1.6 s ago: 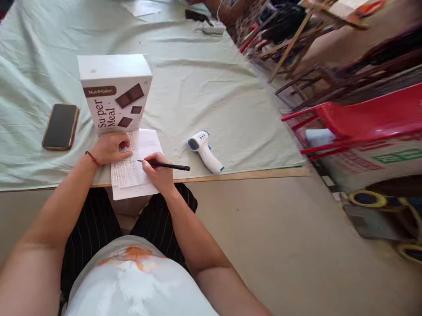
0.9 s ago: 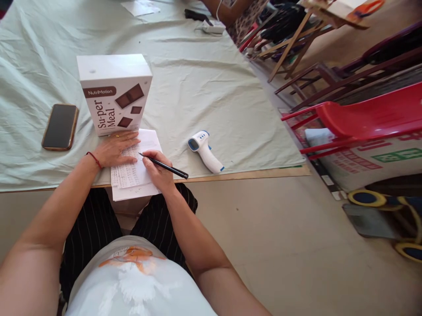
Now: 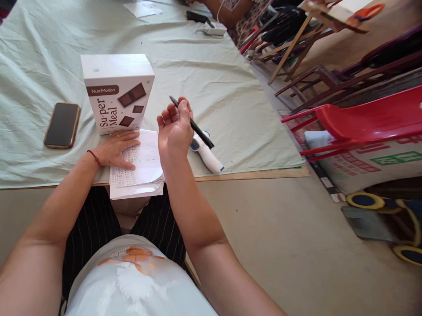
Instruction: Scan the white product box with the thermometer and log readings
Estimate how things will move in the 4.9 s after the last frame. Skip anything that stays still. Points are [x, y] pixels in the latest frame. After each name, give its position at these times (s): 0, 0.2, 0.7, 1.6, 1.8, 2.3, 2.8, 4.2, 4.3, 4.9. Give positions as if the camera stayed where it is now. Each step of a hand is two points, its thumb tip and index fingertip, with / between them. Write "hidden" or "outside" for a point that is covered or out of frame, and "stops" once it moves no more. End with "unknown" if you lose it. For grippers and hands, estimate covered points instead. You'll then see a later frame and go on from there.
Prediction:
black pen: [191, 122] [160, 124] [162, 136] [166, 163] [166, 163] [165, 163] stops
left hand: [134, 168]/[138, 143] [134, 166]/[140, 143] [134, 167]/[141, 143] [136, 167]/[141, 143] [137, 167]/[141, 144] [138, 166]/[142, 143] [135, 166]/[139, 145] [129, 159]/[125, 154] stops
right hand: [164, 99]/[155, 97] [150, 106]/[146, 99] unknown

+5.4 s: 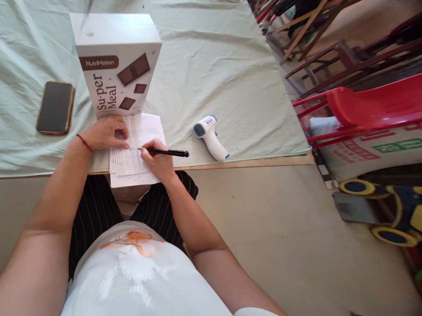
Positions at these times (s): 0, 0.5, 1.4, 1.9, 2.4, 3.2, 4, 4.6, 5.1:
black pen: [164, 152] [163, 151] [166, 151] [164, 151] [165, 151] [167, 151] [166, 150] [170, 152] [152, 144]
left hand: [129, 146]/[124, 141] [130, 146]/[124, 141] [129, 146]/[123, 141] [128, 147]/[123, 141] [128, 146]/[123, 141] [128, 145]/[123, 140] [129, 145]/[124, 140] [94, 84]/[77, 95] unknown
right hand: [143, 149]/[143, 152] [143, 149]/[143, 152] [145, 148]/[145, 150] [145, 148]/[144, 151] [145, 149]/[145, 151] [147, 147]/[147, 150] [146, 149]/[146, 151] [150, 143]/[147, 144] [158, 142]/[152, 124]

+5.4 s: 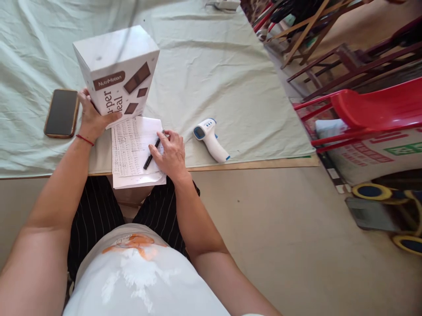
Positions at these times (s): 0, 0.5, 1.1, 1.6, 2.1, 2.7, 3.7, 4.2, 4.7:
white Super Meal product box: [118, 78] [126, 81] [130, 136] [132, 140] stops
white and blue infrared thermometer: [210, 140] [210, 140] [210, 140] [207, 137] [160, 197] [145, 190] stops
left hand: [121, 115]/[93, 92] [123, 114]/[105, 94] [115, 151]/[115, 132] [112, 156]/[114, 136] [113, 157]/[114, 137] [116, 162]/[114, 139] stops
right hand: [150, 146]/[154, 133] [149, 147]/[152, 136] [152, 145]/[150, 137] [202, 147]/[207, 141] [135, 215]/[143, 204] [123, 204]/[133, 203] [125, 205]/[135, 206] [125, 205]/[133, 202] [125, 205]/[130, 201]

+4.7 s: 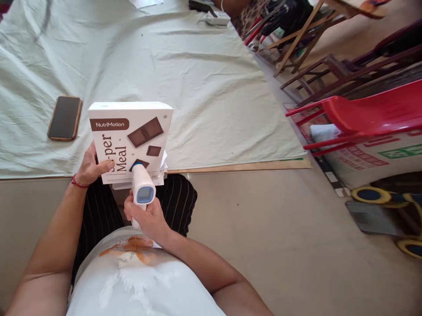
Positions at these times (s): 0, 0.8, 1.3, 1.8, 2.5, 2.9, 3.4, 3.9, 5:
white Super Meal product box: [130, 143] [128, 138] [112, 102] [111, 108] [104, 91] stops
black pen: hidden hidden [155, 152] [154, 156] [204, 149] [153, 137] [170, 154] [169, 158] [165, 158]
white and blue infrared thermometer: [142, 191] [196, 151] [201, 138] [203, 142] stops
left hand: [115, 165]/[114, 144] [114, 156]/[110, 138] [106, 124]/[95, 105] [103, 132]/[92, 113] [103, 117]/[77, 99] [140, 162]/[139, 141] [136, 165]/[136, 153] [136, 167]/[134, 157] [136, 167]/[135, 157]
right hand: [124, 204]/[129, 201] [180, 160]/[188, 154] [194, 143]/[199, 136] [162, 144]/[154, 146] [172, 138]/[170, 136] [134, 126]/[135, 129] [149, 152]/[152, 155] [149, 154]/[150, 159] [145, 154]/[147, 159]

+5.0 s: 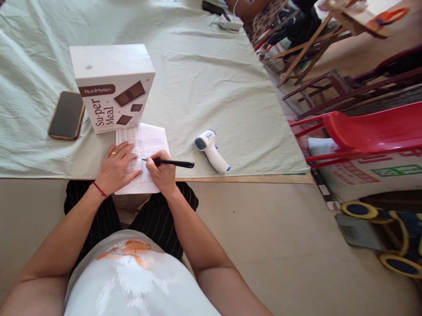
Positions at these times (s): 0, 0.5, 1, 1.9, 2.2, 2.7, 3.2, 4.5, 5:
white Super Meal product box: [113, 90] [113, 90] [113, 90] [113, 90] [113, 90] [113, 90] [108, 86] [134, 153] [132, 153]
black pen: [169, 162] [168, 162] [168, 161] [169, 162] [178, 164] [161, 149] [168, 142] stops
white and blue infrared thermometer: [210, 150] [210, 150] [210, 150] [210, 150] [210, 150] [210, 150] [210, 150] [207, 142] [210, 187]
left hand: [138, 170]/[138, 160] [137, 169]/[137, 160] [138, 169]/[138, 159] [137, 169]/[137, 159] [137, 169]/[137, 159] [136, 167]/[134, 159] [112, 120]/[83, 90] [119, 169]/[112, 152] [119, 169]/[112, 149]
right hand: [149, 158]/[151, 162] [150, 158]/[151, 163] [150, 158]/[152, 162] [152, 158]/[154, 162] [157, 155]/[158, 160] [169, 153]/[164, 135] [147, 159]/[149, 144] [193, 149]/[201, 138] [178, 192]/[178, 173]

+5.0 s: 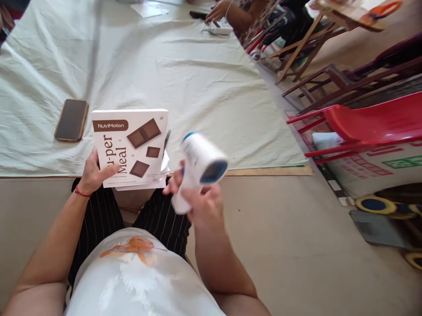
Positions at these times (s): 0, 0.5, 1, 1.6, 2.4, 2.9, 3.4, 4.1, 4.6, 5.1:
white Super Meal product box: [129, 147] [132, 148] [133, 148] [134, 148] [133, 149] [130, 147] [130, 144] [127, 111] [125, 92] [125, 92]
black pen: [166, 141] [166, 141] [166, 141] [166, 141] [166, 141] [166, 141] [166, 141] [159, 152] [190, 141] [171, 153]
white and blue infrared thermometer: [196, 171] [144, 193] [143, 194] [143, 195] [148, 199] [206, 145] [209, 148] stops
right hand: [173, 183]/[174, 167] [121, 211]/[132, 199] [119, 212]/[131, 208] [119, 213]/[129, 212] [123, 219]/[133, 206] [195, 152]/[202, 150] [174, 143]/[166, 138] [166, 148]/[160, 149] [165, 131]/[163, 129] [151, 148]/[152, 151]

